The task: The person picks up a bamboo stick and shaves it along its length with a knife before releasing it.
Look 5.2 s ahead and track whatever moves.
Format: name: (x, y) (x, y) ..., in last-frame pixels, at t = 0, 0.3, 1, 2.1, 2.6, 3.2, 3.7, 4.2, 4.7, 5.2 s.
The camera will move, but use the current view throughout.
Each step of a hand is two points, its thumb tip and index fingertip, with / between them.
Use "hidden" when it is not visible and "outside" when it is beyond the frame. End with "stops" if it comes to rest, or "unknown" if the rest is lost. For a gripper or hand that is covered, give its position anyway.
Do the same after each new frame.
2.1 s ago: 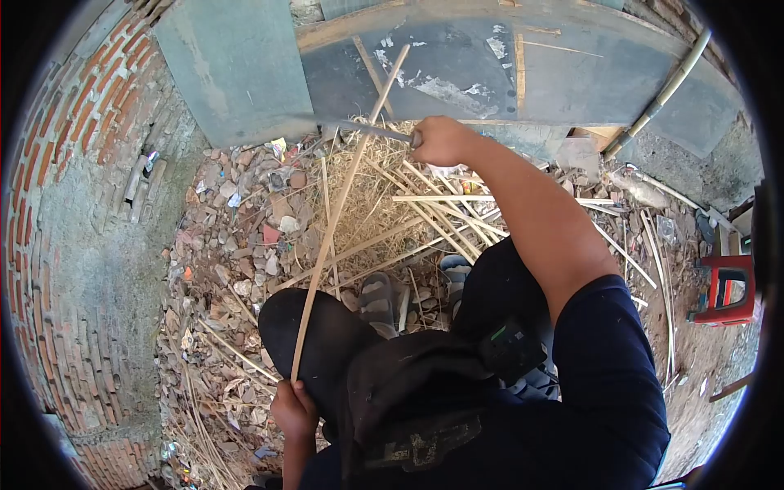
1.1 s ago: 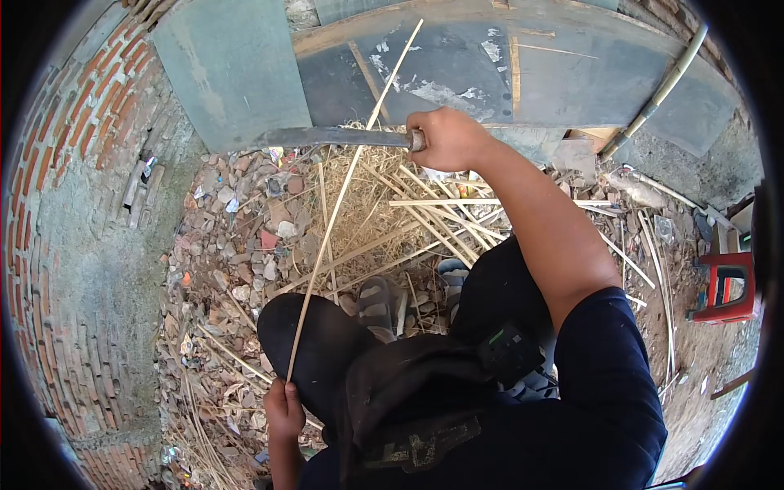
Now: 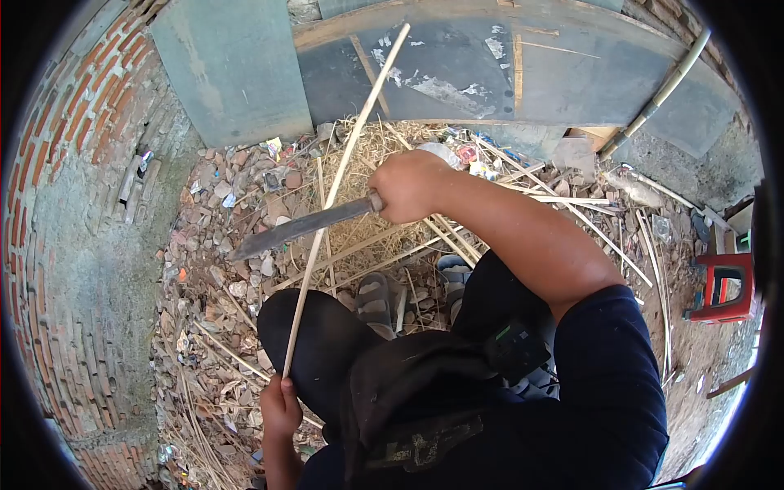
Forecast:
long thin bamboo strip: (333, 196) (315, 201) (321, 198) (332, 182) (318, 188) (300, 196) (334, 212) (338, 213) (329, 191) (341, 203)
long knife with wooden handle: (331, 217) (325, 180) (335, 168) (378, 123) (362, 156) (340, 208) (338, 179) (340, 169) (349, 138) (359, 85)
right hand: (393, 203)/(391, 197) (382, 197)/(380, 193) (391, 192)/(391, 190) (427, 151)/(425, 146) unknown

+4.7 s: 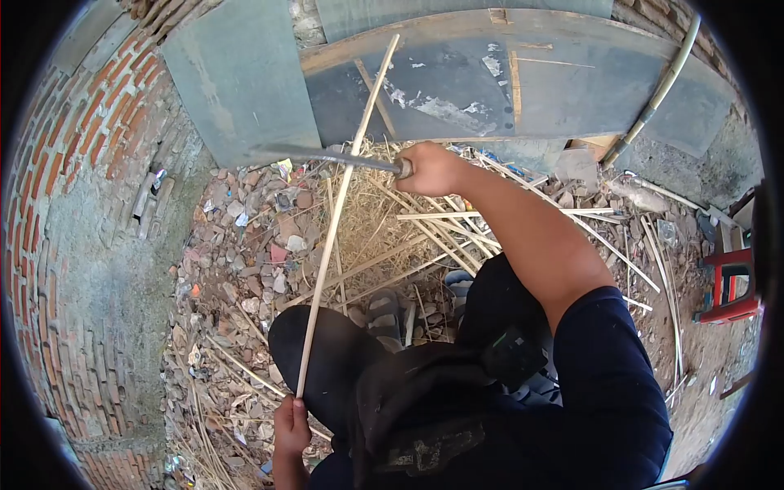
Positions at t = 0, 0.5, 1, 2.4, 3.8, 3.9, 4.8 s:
long thin bamboo strip: (338, 211) (349, 221) (343, 253) (317, 238) (321, 258) (321, 261) (308, 237)
long knife with wooden handle: (355, 160) (362, 111) (349, 140) (341, 215) (346, 182) (349, 179) (334, 184)
left hand: (298, 399)/(301, 414) (306, 413)/(300, 419) (313, 350)/(290, 334) (299, 393)/(304, 400) (297, 391)/(298, 404) (295, 393)/(298, 404) (293, 387)/(298, 402)
right hand: (400, 187)/(406, 180) (380, 172)/(386, 170) (386, 187)/(390, 179) (397, 218)/(394, 206) (387, 222)/(399, 217) (383, 208)/(398, 205) (379, 205)/(392, 191)

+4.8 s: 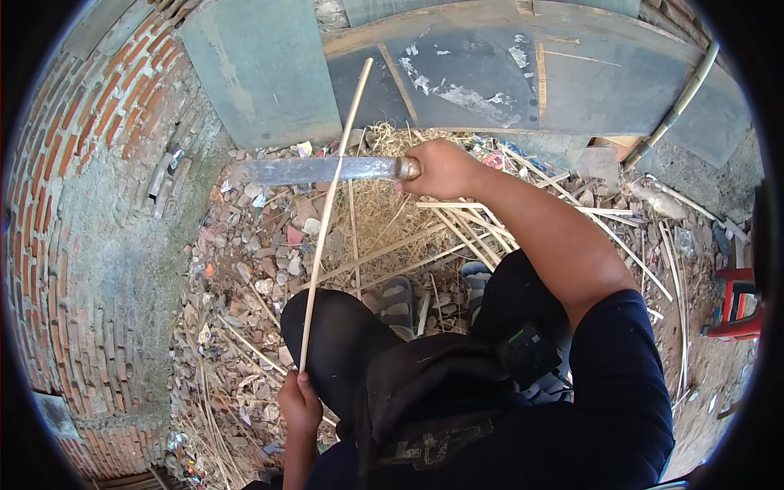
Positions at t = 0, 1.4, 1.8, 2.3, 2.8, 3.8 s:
long thin bamboo strip: (326, 220) (329, 188) (335, 183) stops
long knife with wooden handle: (355, 168) (370, 139) (380, 127) (374, 131) (406, 77) (380, 131)
left hand: (302, 372)/(306, 387) (302, 350)/(305, 369) (302, 351)/(306, 369) (303, 349)/(306, 368) (305, 351)/(308, 370) (306, 344)/(308, 364)
right hand: (400, 191)/(414, 178) (416, 168)/(425, 154) (425, 151)/(432, 135) (425, 157)/(430, 147) (445, 123)/(454, 117) (431, 153)/(436, 138)

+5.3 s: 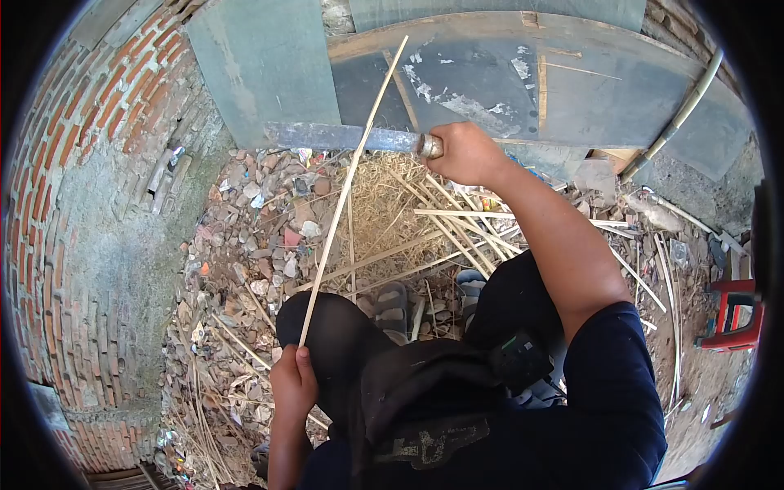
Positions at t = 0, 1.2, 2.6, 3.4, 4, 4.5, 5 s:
long thin bamboo strip: (347, 187) (344, 242) (342, 246) (345, 248) (338, 249) (336, 251) (329, 249)
long knife with wooden handle: (374, 138) (410, 127) (438, 86) (431, 94) (403, 109) (405, 109) (411, 93)
left hand: (303, 347)/(303, 364) (286, 400)/(288, 412) stops
right hand: (434, 160)/(431, 149) (459, 158)/(464, 144) (469, 136)/(476, 131) (468, 144)/(478, 139) (455, 143)/(459, 131) (454, 149)/(453, 139) (452, 140)/(457, 128)

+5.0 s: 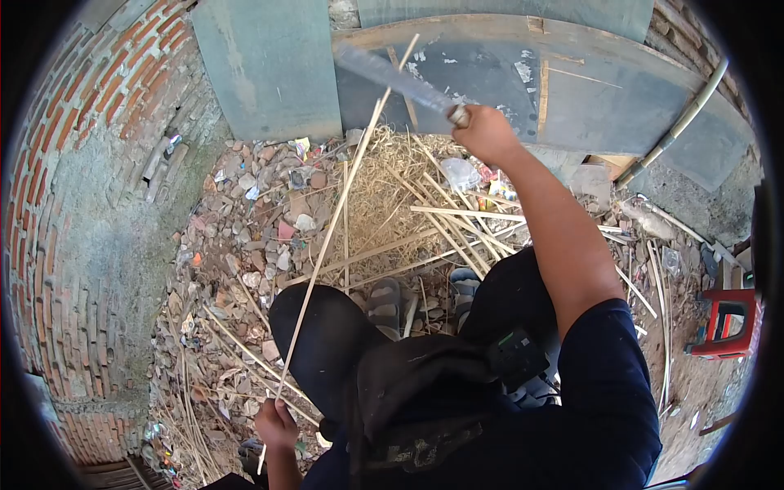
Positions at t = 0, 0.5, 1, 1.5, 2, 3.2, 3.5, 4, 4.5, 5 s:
long thin bamboo strip: (326, 241) (333, 243) (336, 251) (341, 248) (324, 246) (333, 243) (326, 246) (323, 246) (337, 244) (329, 244)
long knife with wooden handle: (416, 89) (428, 90) (399, 135) (421, 96) (390, 124) (406, 132) (395, 121) (404, 127) (418, 98) (411, 113)
right hand: (455, 137)/(460, 126) (460, 137)/(470, 129) (447, 162)/(452, 151) (461, 146)/(462, 138) (445, 160)/(449, 147) (462, 162)/(457, 146) (452, 147)/(452, 135) (454, 155)/(457, 141) (461, 145)/(460, 133) (457, 154)/(463, 144)

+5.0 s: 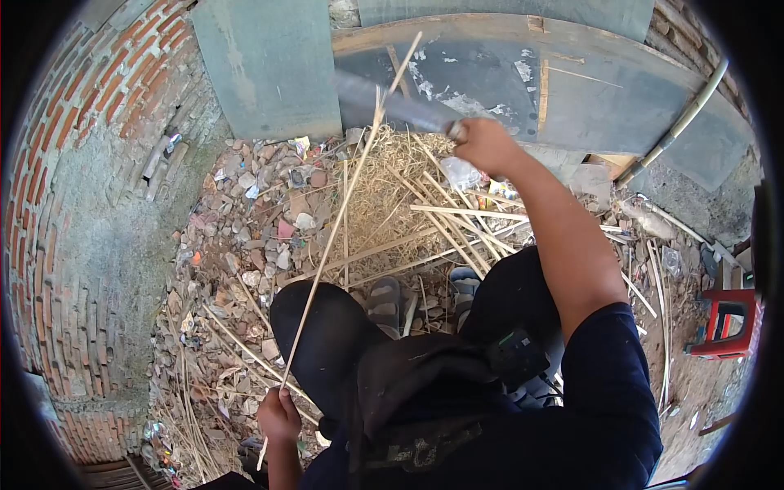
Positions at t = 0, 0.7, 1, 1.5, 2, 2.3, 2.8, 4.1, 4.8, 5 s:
long thin bamboo strip: (328, 243) (328, 240) (279, 190) (356, 32) (475, 0) outside (150, 46) (426, 156) (325, 65) (355, 41)
long knife with wooden handle: (410, 111) (403, 126) (467, 61) (451, 58) (453, 53) (439, 49) (454, 65) (452, 49) (454, 32) (459, 37)
left hand: (282, 390)/(283, 401) (279, 382)/(282, 399) (255, 377)/(267, 385) (249, 254)/(257, 256) (370, 181)/(376, 183) (426, 195)/(425, 190) unknown
right hand: (457, 153)/(463, 143) (458, 158)/(457, 142) (470, 114)/(483, 112) (460, 103)/(482, 86) (438, 116)/(440, 97) (431, 140)/(438, 121) (456, 127)/(462, 120) (492, 126)/(491, 113) (506, 98)/(529, 46) (496, 103)/(514, 76)

